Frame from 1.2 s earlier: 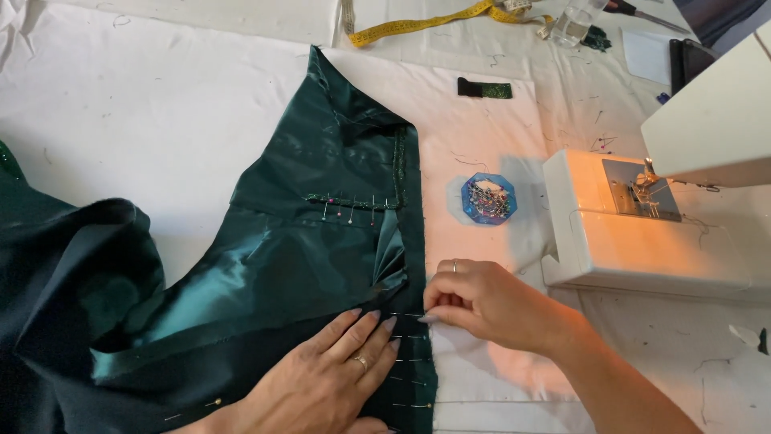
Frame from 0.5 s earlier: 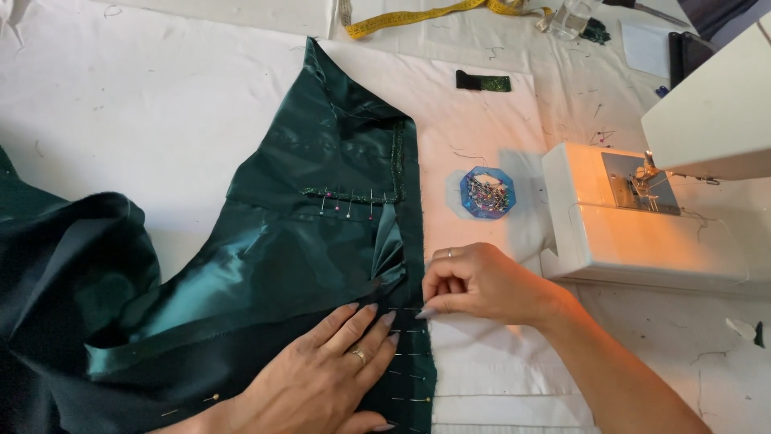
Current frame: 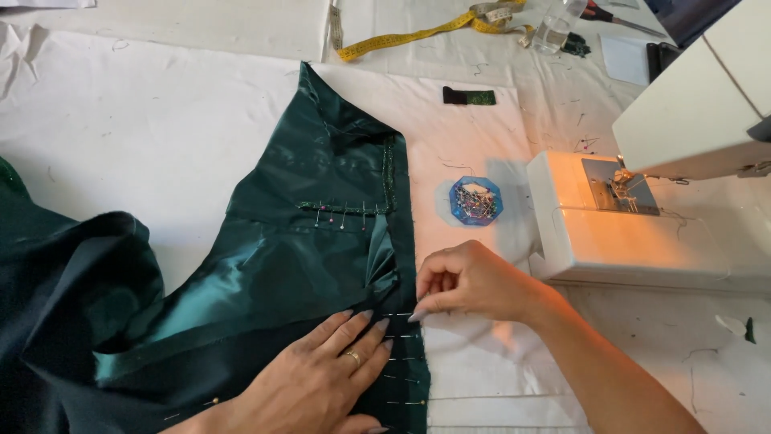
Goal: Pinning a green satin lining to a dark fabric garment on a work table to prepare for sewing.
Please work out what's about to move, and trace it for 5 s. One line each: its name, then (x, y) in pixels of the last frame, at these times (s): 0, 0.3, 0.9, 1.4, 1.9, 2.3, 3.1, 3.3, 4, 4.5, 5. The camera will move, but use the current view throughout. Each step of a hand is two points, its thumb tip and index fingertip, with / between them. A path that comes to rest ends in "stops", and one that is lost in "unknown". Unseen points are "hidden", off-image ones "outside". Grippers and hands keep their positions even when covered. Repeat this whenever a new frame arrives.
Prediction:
left hand: (386, 427)/(391, 348) (363, 276)/(362, 255) (373, 246)/(372, 231) (382, 246)/(378, 229) (383, 246)/(379, 227) (388, 241)/(382, 226) (374, 236)/(375, 215) (347, 211)/(355, 192) (373, 339)/(381, 258) (368, 341)/(376, 253) (363, 344)/(378, 253)
right hand: (414, 314)/(423, 307) (426, 279)/(425, 254) (417, 279)/(417, 251) (419, 279)/(416, 245) (426, 237)/(394, 238) (431, 246)/(402, 244) (433, 243)/(404, 238) (434, 245)/(402, 237) (433, 245)/(393, 233) stops

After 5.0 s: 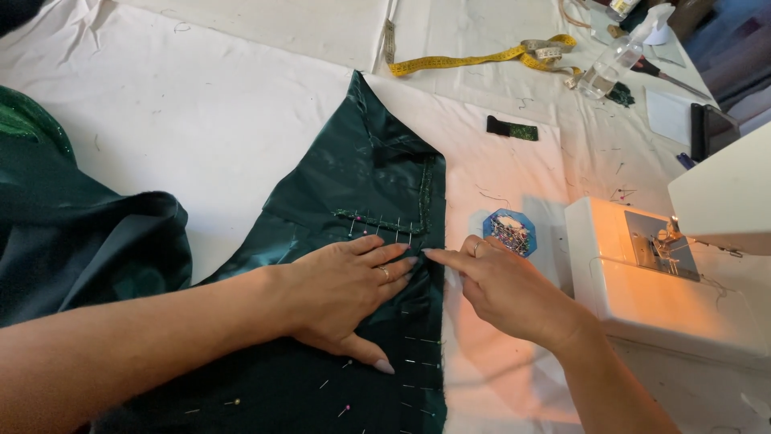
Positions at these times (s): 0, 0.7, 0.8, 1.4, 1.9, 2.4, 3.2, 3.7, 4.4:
left hand: (389, 371)/(412, 276) (386, 371)/(412, 276) (385, 370)/(414, 275) (382, 370)/(414, 276) (383, 371)/(413, 276) (381, 370)/(413, 277) (381, 369)/(413, 275) (381, 369)/(415, 275) (369, 413)/(391, 307)
right hand: (465, 275)/(426, 255) (467, 276)/(427, 256) (468, 277)/(428, 256) (460, 259)/(427, 241) (461, 263)/(429, 235) (454, 275)/(426, 234) (471, 278)/(433, 252) (449, 279)/(424, 261) (464, 277)/(425, 266)

